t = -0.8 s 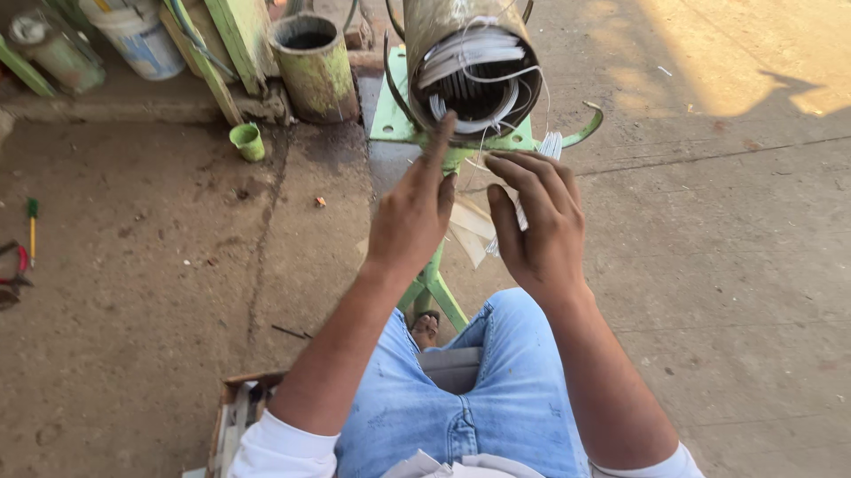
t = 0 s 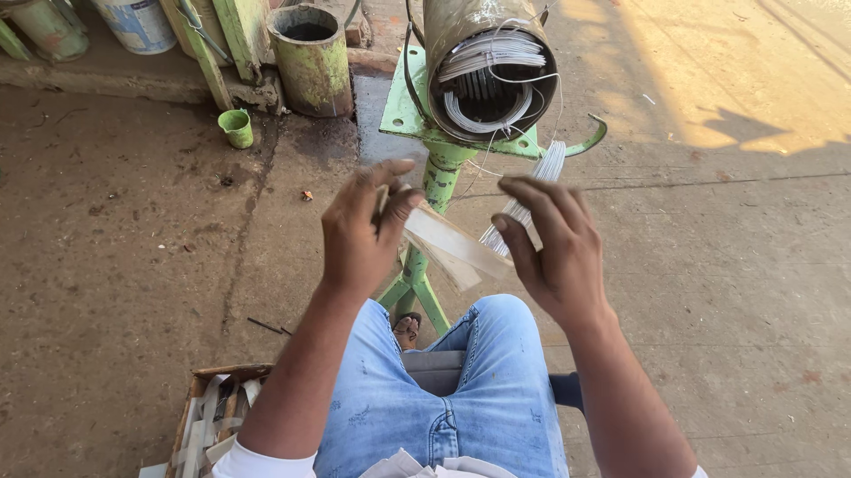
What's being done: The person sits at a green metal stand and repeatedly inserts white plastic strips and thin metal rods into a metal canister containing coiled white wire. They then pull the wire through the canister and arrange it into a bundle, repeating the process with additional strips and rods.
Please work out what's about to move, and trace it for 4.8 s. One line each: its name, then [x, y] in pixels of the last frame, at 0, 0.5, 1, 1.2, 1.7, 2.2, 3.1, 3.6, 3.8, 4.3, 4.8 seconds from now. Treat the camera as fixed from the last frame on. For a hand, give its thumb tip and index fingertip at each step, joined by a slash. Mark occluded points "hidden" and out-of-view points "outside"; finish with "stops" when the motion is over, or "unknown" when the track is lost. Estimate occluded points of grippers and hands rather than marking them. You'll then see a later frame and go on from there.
metal canister with coiled white wire: [488, 66] [486, 60] [502, 63] [510, 70] [515, 82] stops
bunch of white plastic strips: [436, 242] [408, 224] [461, 208] [455, 213] [437, 231] [405, 242] [412, 265] [383, 244] [395, 240] [388, 262] [393, 265]
narrow white plastic strip: hidden hidden hidden hidden [503, 246] [530, 140] [481, 106] hidden hidden hidden hidden
wide white plastic strip: hidden hidden hidden hidden [469, 259] [435, 259] [440, 283] [452, 271] [472, 265] [547, 139] [549, 147]
left hand: [419, 192]/[406, 163] [384, 173]/[379, 158] [470, 152]/[463, 71] [464, 145]/[470, 64] [440, 204]/[398, 163] [408, 216]/[375, 188] [414, 240]/[386, 212] [418, 222]/[387, 200] [434, 228]/[400, 202] [413, 243]/[385, 221] [422, 253]/[397, 228]
right hand: [489, 218]/[501, 183] [464, 144]/[477, 118] [468, 147]/[498, 125] [465, 147]/[492, 128] [532, 266]/[532, 246] [547, 181]/[562, 164] [488, 125]/[495, 101] [500, 268]/[495, 232] [535, 301]/[528, 284] [574, 191]/[569, 183] [582, 182]/[579, 170]

